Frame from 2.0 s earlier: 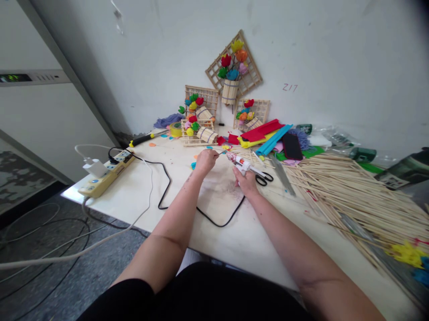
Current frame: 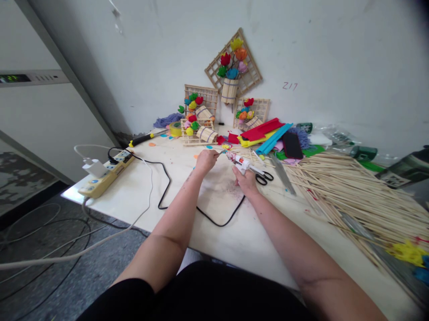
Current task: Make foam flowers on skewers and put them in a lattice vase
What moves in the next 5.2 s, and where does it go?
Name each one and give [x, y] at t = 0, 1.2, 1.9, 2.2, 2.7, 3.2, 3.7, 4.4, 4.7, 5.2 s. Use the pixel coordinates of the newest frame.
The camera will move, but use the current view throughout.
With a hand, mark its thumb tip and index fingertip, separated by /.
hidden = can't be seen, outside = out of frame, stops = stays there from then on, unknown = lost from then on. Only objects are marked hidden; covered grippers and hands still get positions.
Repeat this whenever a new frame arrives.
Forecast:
white hot glue gun: [241, 162] [228, 166] [228, 170] stops
blue flower on a skewer: [195, 167] [190, 159] [203, 156] [205, 158] [209, 162] [209, 169] [209, 171] [205, 156] stops
left hand: [216, 157]/[219, 158] [212, 139]/[212, 140] [232, 150]/[232, 150] [233, 156]/[235, 155] [232, 155]/[233, 156] unknown
right hand: [233, 167]/[234, 172] [231, 172]/[233, 163] [247, 158]/[244, 157] [253, 153]/[250, 149] [251, 156]/[249, 156] [249, 156]/[247, 153] [243, 162]/[241, 158] [247, 160]/[249, 167] [251, 156]/[251, 164] [249, 157]/[245, 158]

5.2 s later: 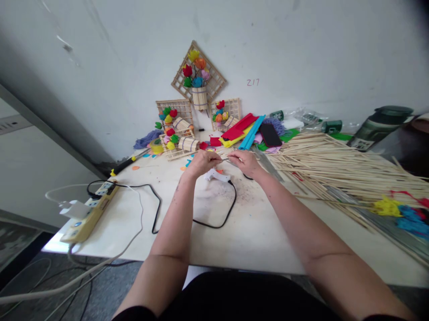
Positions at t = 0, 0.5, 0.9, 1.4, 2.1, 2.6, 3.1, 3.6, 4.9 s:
blue flower on a skewer: [188, 164] [190, 161] [192, 155] [187, 157] [187, 160] [187, 162] [189, 156] stops
right hand: [230, 158]/[227, 159] [231, 158]/[232, 163] [232, 154]/[236, 161] [233, 149]/[234, 158] [228, 157]/[225, 158] [229, 158]/[227, 162] [229, 157]/[232, 164] [229, 157]/[226, 156] [228, 155]/[230, 162]

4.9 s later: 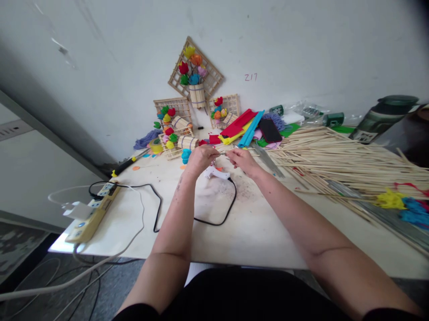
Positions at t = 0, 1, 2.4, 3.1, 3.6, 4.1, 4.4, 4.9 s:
blue flower on a skewer: [186, 156] [184, 161] [216, 158] [182, 162] [221, 156] [221, 158] [222, 158] [187, 157]
right hand: [226, 152]/[229, 159] [223, 161]/[226, 164] [223, 167]/[225, 171] [225, 171]/[227, 175] [228, 151]/[230, 159] stops

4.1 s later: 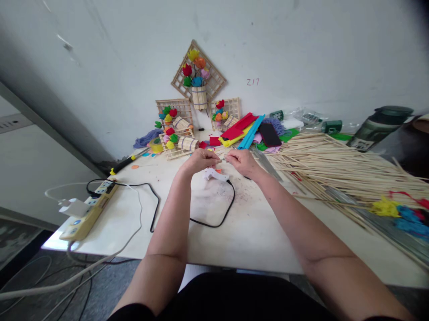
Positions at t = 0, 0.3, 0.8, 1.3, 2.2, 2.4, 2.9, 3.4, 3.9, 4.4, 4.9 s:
blue flower on a skewer: [221, 160] [222, 160] [188, 158] [185, 159] [184, 160] [184, 160] [186, 160] [187, 157] [185, 157] [184, 160] [184, 162]
right hand: [227, 157]/[230, 164] [227, 157]/[233, 164] [228, 155]/[231, 162] [227, 154]/[229, 164] [227, 159]/[228, 165] [228, 159]/[232, 167] [228, 159]/[232, 166] [228, 158]/[231, 164] [227, 158]/[229, 164] [226, 161]/[222, 160] [227, 161]/[227, 168]

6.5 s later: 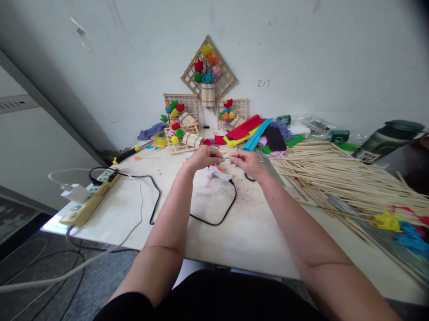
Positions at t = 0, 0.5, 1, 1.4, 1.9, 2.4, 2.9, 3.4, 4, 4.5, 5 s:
blue flower on a skewer: [225, 159] [225, 159] [225, 159] [226, 159] [190, 160] [191, 159] [190, 159] [191, 156] [191, 152] [209, 129] [206, 131]
left hand: [222, 160]/[222, 161] [222, 161]/[221, 162] [223, 161]/[222, 161] [223, 160]/[223, 161] [222, 161]/[223, 161] [221, 160]/[223, 161] [220, 160]/[221, 162] [222, 159]/[223, 160] [221, 158]/[223, 159] [228, 147]/[225, 148] [229, 143]/[228, 152]
right hand: [231, 159]/[229, 160] [233, 153]/[233, 159] [231, 157]/[231, 160] [231, 157]/[233, 161] [231, 157]/[233, 162] [231, 155]/[232, 161] [230, 157]/[231, 161] [231, 156]/[233, 162] [230, 155]/[231, 164] [239, 150]/[240, 156] [235, 156]/[237, 161]

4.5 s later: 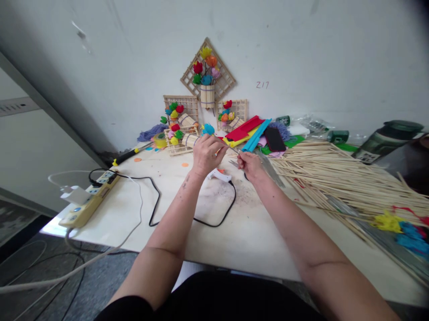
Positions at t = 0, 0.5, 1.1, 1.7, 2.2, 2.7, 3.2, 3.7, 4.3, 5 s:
blue flower on a skewer: [208, 130] [206, 133] [222, 143] [214, 142] [226, 145] [235, 143] [244, 148] [244, 151] [244, 153] [244, 155]
left hand: [228, 148]/[225, 149] [229, 145]/[227, 153] [222, 147]/[219, 154] [214, 147]/[211, 155] [228, 152]/[223, 157] [234, 159]/[234, 163] [237, 160]/[233, 166] [238, 158]/[234, 165] stops
right hand: [238, 151]/[239, 158] [235, 158]/[237, 162] [241, 158]/[240, 163] [237, 162]/[236, 166] [227, 160]/[232, 146] [230, 157]/[237, 136] [231, 159]/[237, 140] [230, 163]/[236, 142] [228, 165]/[231, 140] [228, 160]/[229, 150]

